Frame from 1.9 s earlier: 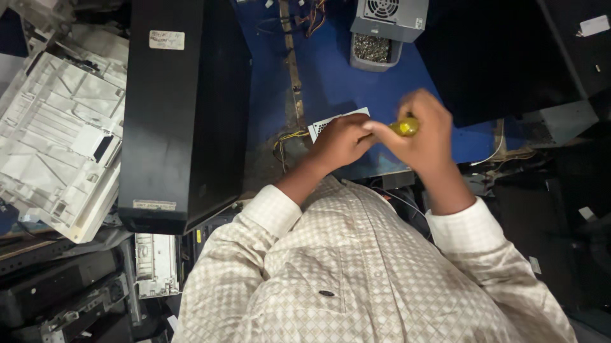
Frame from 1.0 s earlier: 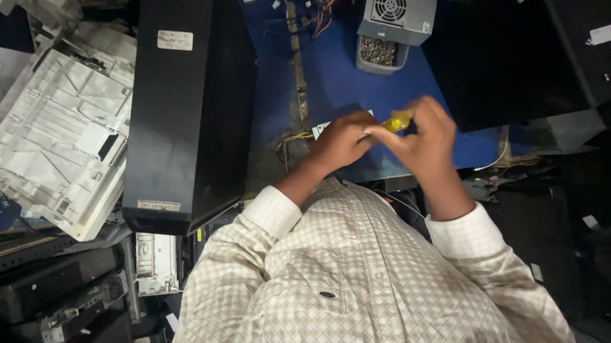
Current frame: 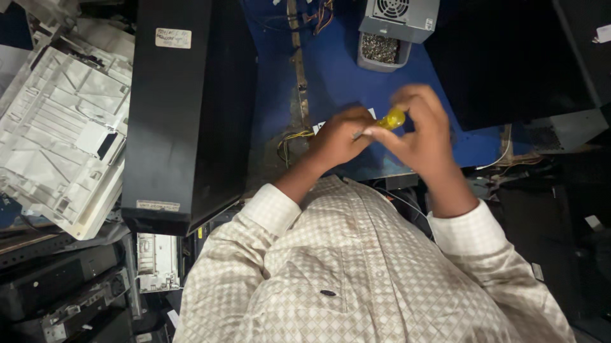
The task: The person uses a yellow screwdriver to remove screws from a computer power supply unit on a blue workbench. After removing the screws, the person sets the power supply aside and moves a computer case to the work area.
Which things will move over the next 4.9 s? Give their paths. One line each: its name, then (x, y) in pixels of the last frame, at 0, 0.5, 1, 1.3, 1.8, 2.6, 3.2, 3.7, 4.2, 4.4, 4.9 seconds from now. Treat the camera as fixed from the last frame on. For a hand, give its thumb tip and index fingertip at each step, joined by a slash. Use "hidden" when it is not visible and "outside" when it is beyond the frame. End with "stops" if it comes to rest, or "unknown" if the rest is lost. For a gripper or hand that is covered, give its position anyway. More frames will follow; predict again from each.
yellow screwdriver: (386, 123) (392, 118) (287, 148) (269, 151) (353, 191) (344, 189) (419, 192) (425, 173) stops
left hand: (375, 136)/(380, 126) (373, 134)/(386, 122) (312, 146)/(318, 137) (284, 165)/(285, 155) (345, 190)/(353, 175) (338, 193)/(337, 182) (304, 160)/(303, 154) (290, 147)/(294, 141) (297, 145)/(297, 140) (297, 145)/(297, 139) (309, 135)/(314, 132)
right hand: (372, 126)/(394, 105) (372, 120)/(396, 95) (593, 70)/outside outside (371, 174)/(371, 160) (350, 208)/(352, 176) (478, 207)/(495, 195) (491, 186)/(505, 188) (492, 181)/(506, 181) (494, 177)/(508, 177) (475, 178)/(492, 175)

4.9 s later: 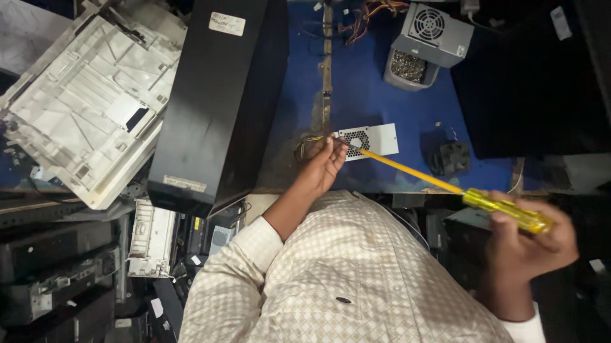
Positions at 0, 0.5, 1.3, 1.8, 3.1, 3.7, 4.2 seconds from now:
yellow screwdriver: (449, 188) (408, 182) (399, 164) (398, 149) (376, 115) stops
left hand: (330, 140)/(335, 138) (345, 143)/(350, 143) (351, 145)/(355, 145) (351, 146)/(357, 145) (370, 129)/(375, 115) (373, 120)/(373, 92) (370, 123)/(373, 94)
right hand: (499, 202)/(515, 201) (415, 215)/(439, 195) (408, 197)/(423, 173) (403, 173)/(416, 150) (362, 127)/(381, 103) (372, 119)/(384, 98) (372, 121)/(377, 99)

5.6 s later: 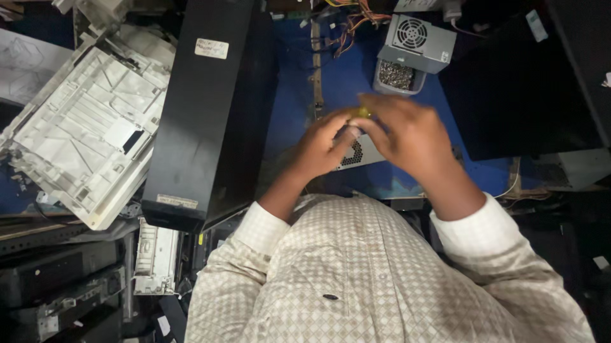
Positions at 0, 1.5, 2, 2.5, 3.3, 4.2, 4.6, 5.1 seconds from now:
yellow screwdriver: (360, 113) (368, 122) (361, 111) (350, 136) (357, 115) (427, 163) (425, 163) (409, 172)
left hand: (358, 132)/(359, 114) (359, 134)/(361, 114) (349, 122)/(355, 108) (350, 147)/(351, 112) (340, 155)/(337, 132) (341, 166)/(327, 139) stops
right hand: (355, 123)/(365, 104) (344, 124)/(370, 110) (358, 115)/(362, 97) (340, 146)/(352, 125) (338, 94)/(328, 92) (441, 138)/(432, 136) (440, 139)/(430, 137) (414, 149)/(412, 140)

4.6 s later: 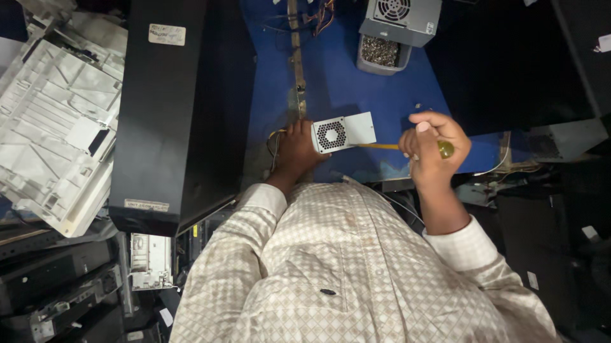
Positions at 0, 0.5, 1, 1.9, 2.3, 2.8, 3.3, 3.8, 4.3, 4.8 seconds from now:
yellow screwdriver: (409, 148) (391, 159) (376, 142) (371, 147) (386, 135) (377, 151) (361, 137) (342, 135) (365, 138) (364, 189)
left hand: (328, 153)/(311, 123) (330, 151)/(312, 124) (328, 150)/(312, 126) (328, 152)/(313, 125) (329, 152)/(314, 127) (339, 164)/(326, 120) (340, 163)/(338, 157) (324, 167)/(323, 160) (325, 163)/(327, 149) (357, 183)/(356, 177)
right hand: (422, 121)/(412, 120) (395, 134)/(393, 125) (375, 130)/(356, 112) (381, 144)/(364, 131) (420, 106)/(413, 128) (394, 138)/(386, 149) (541, 89)/(554, 86) (580, 77)/(588, 78) (522, 90)/(515, 95) (368, 179)/(366, 171)

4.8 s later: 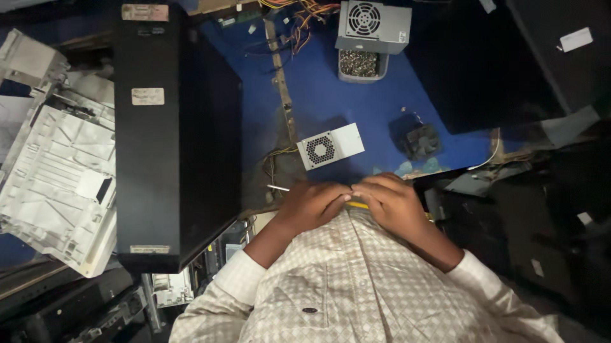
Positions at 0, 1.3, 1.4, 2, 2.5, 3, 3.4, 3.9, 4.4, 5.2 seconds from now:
yellow screwdriver: (357, 204) (390, 197) (383, 197) (379, 198) (388, 201) (401, 190) (386, 147) (358, 127) (354, 126) (356, 116)
left hand: (349, 200)/(347, 193) (292, 166)/(295, 166) (291, 166)/(295, 166) (295, 167)/(297, 169) (300, 177)/(302, 172) (310, 187)/(312, 181) (340, 162)/(341, 156) (338, 138)/(338, 135) (338, 137)/(338, 132) (347, 139)/(340, 128)
right hand: (360, 193)/(357, 186) (436, 229)/(438, 234) (432, 228)/(433, 231) (426, 223)/(433, 228) (444, 228)/(456, 215) (445, 214)/(440, 188) (396, 170)/(400, 142) (364, 140)/(355, 111) (360, 135)/(351, 108) (338, 117)/(369, 101)

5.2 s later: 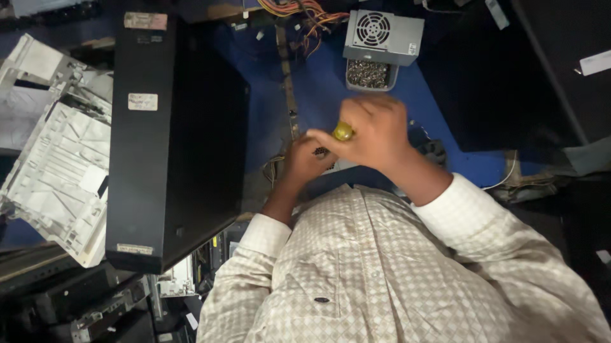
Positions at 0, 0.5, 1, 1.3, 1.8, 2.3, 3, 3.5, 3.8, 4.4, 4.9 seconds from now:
yellow screwdriver: (341, 133) (339, 134) (345, 134) (339, 139) (342, 140) (339, 140) (342, 125) (331, 151) (346, 135) (349, 128) (340, 147)
small silver power supply with honeycomb vent: (336, 162) (336, 162) (336, 162) (336, 162) (336, 162) (339, 161) (341, 153) (340, 150) (350, 147) stops
left hand: (335, 153)/(329, 142) (338, 148)/(340, 132) (336, 148)/(340, 139) (333, 145)/(335, 133) (337, 150)/(340, 140) (336, 161)/(334, 135) (324, 177)/(317, 147) (323, 174)/(314, 138) (324, 173)/(316, 149) (326, 174)/(317, 148) (328, 175)/(319, 142)
right hand: (315, 136)/(347, 123) (328, 148)/(335, 126) (326, 143)/(348, 127) (317, 146)/(348, 130) (320, 144)/(344, 135) (312, 156)/(339, 151) (311, 131)/(325, 145) (315, 170)/(320, 168) (326, 118)/(334, 122) (345, 90)/(345, 118) (325, 163)/(335, 162)

